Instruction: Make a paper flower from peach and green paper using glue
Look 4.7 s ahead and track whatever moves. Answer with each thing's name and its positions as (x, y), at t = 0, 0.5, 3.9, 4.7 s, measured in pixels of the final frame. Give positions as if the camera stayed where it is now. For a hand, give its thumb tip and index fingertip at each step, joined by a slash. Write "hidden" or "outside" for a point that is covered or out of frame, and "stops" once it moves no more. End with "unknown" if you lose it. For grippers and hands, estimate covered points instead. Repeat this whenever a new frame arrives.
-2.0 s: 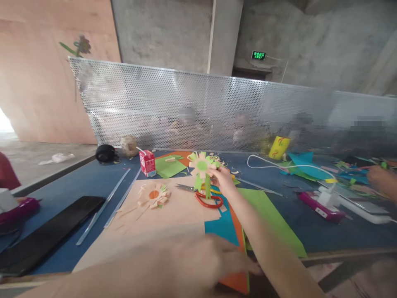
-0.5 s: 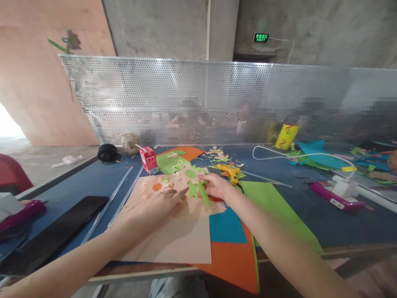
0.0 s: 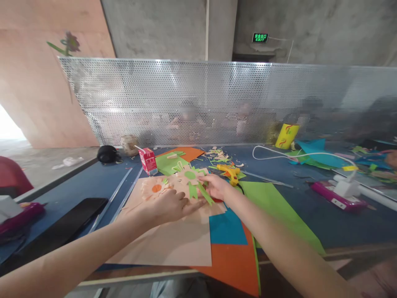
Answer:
left hand: (180, 203)/(203, 202) (186, 203)/(210, 206) (179, 201)/(198, 192) (169, 171)/(165, 160)

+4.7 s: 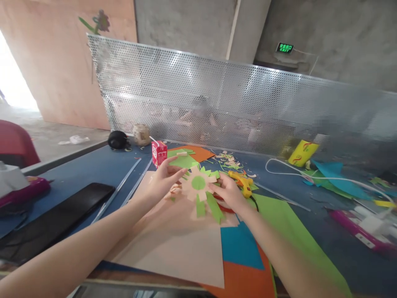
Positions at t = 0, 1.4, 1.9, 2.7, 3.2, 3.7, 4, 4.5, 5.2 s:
green and peach paper flower with green center: (198, 183) (197, 186) (207, 175) (219, 165) (217, 167) (199, 178) (200, 178) (201, 177) (216, 169)
left hand: (185, 169)/(180, 157) (191, 180)/(188, 169) (184, 170)/(184, 162) (187, 183)/(195, 182) (192, 185)/(196, 185) (197, 182)/(188, 193) (196, 183)/(187, 193) (196, 182)/(187, 194) (180, 171)/(180, 181)
right hand: (208, 184)/(209, 179) (207, 186)/(206, 180) (215, 178)/(216, 174) (223, 173)/(225, 168) (221, 175)/(222, 169) (208, 189)/(209, 181) (207, 188)/(210, 184) (210, 183)/(212, 183) (224, 171)/(224, 171)

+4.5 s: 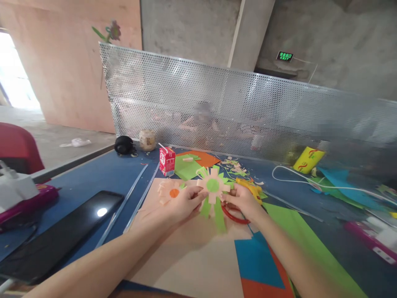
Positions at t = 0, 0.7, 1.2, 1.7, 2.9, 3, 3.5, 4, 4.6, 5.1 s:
green and peach paper flower with green center: (213, 185) (226, 176) (224, 178) (227, 175) (225, 177) (223, 178) (224, 179) (222, 180) (220, 180) (209, 187)
peach paper flower with orange center: (174, 193) (174, 193) (174, 193) (189, 173) (183, 183) (182, 184) (186, 192) (186, 192) (183, 204) (183, 204)
left hand: (209, 191)/(199, 203) (192, 180)/(191, 189) (174, 190)/(168, 188) (179, 171)/(177, 168) unknown
right hand: (222, 192)/(223, 191) (235, 179)/(234, 179) (234, 181)/(232, 182) (237, 178)/(235, 178) (238, 181)/(236, 180) (238, 181)/(236, 180) (238, 182)/(236, 179) (237, 184)/(235, 181) (234, 184)/(233, 183) (227, 189)/(223, 185)

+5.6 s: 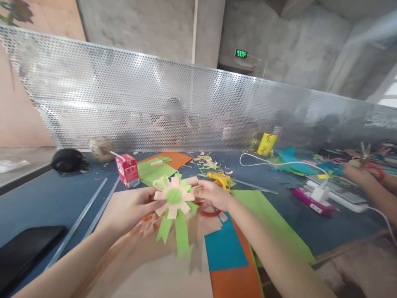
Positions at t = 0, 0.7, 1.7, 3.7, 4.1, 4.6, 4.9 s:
green and peach paper flower with green center: (174, 197) (180, 213) (180, 218) stops
yellow glue gun: (220, 179) (220, 179) (219, 162) (224, 172) (223, 175) (220, 177) (212, 178)
small green paper sheet: (153, 171) (153, 171) (153, 171) (158, 164) (160, 147) (154, 150) (122, 154)
left hand: (165, 201)/(163, 205) (171, 215)/(162, 222) (168, 198)/(166, 206) (166, 160)/(166, 158) (158, 144)/(155, 134) (152, 153)/(148, 140) (127, 162)/(125, 153)
right hand: (190, 195)/(186, 190) (218, 188)/(226, 189) (225, 171)/(230, 179) (222, 175)/(224, 180) (220, 178)/(223, 182) (219, 183)/(222, 185) (211, 181)/(214, 180)

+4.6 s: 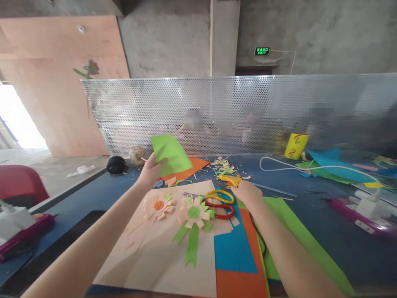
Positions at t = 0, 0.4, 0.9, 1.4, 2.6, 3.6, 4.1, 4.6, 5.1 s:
yellow glue gun: (231, 180) (220, 180) stops
small green paper sheet: (171, 155) (149, 158) (185, 177) (178, 162) (189, 167) (195, 188) (194, 185) (162, 162) (163, 161)
scissors with red and yellow handles: (216, 203) (216, 203) (216, 203) (217, 198) (222, 180) (223, 179) (226, 177) (221, 178) (214, 188)
left hand: (169, 157)/(167, 147) (151, 164)/(151, 158) (171, 179)/(176, 176) (165, 176)/(168, 171) (172, 185)/(184, 172) (175, 184)/(174, 164) (185, 193)/(189, 186) (162, 173)/(161, 170) (164, 174)/(163, 170)
right hand: (233, 185)/(238, 188) (224, 183)/(228, 182) (215, 200)/(215, 198) (219, 190)/(213, 188) (210, 178)/(216, 180) (212, 185)/(218, 180) (212, 182)/(218, 179) (211, 184)/(217, 185) (207, 194)/(213, 193)

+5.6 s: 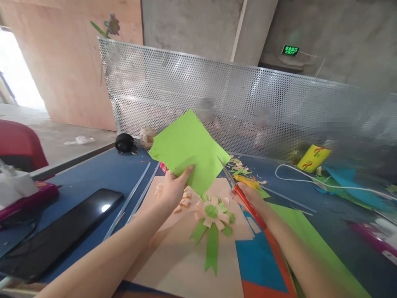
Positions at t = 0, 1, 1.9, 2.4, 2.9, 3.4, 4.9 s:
small green paper sheet: (190, 151) (188, 150) (188, 151) (190, 151) (192, 152) (196, 154) (201, 159)
left hand: (192, 165)/(189, 162) (187, 163)/(184, 159) (188, 164)/(185, 159) (190, 165)/(187, 159) (192, 167)/(188, 161) (194, 168)/(192, 163) (203, 173)/(200, 166)
right hand: (227, 189)/(235, 194) (226, 197)/(235, 198) (227, 198)/(239, 201) (226, 196)/(239, 200) stops

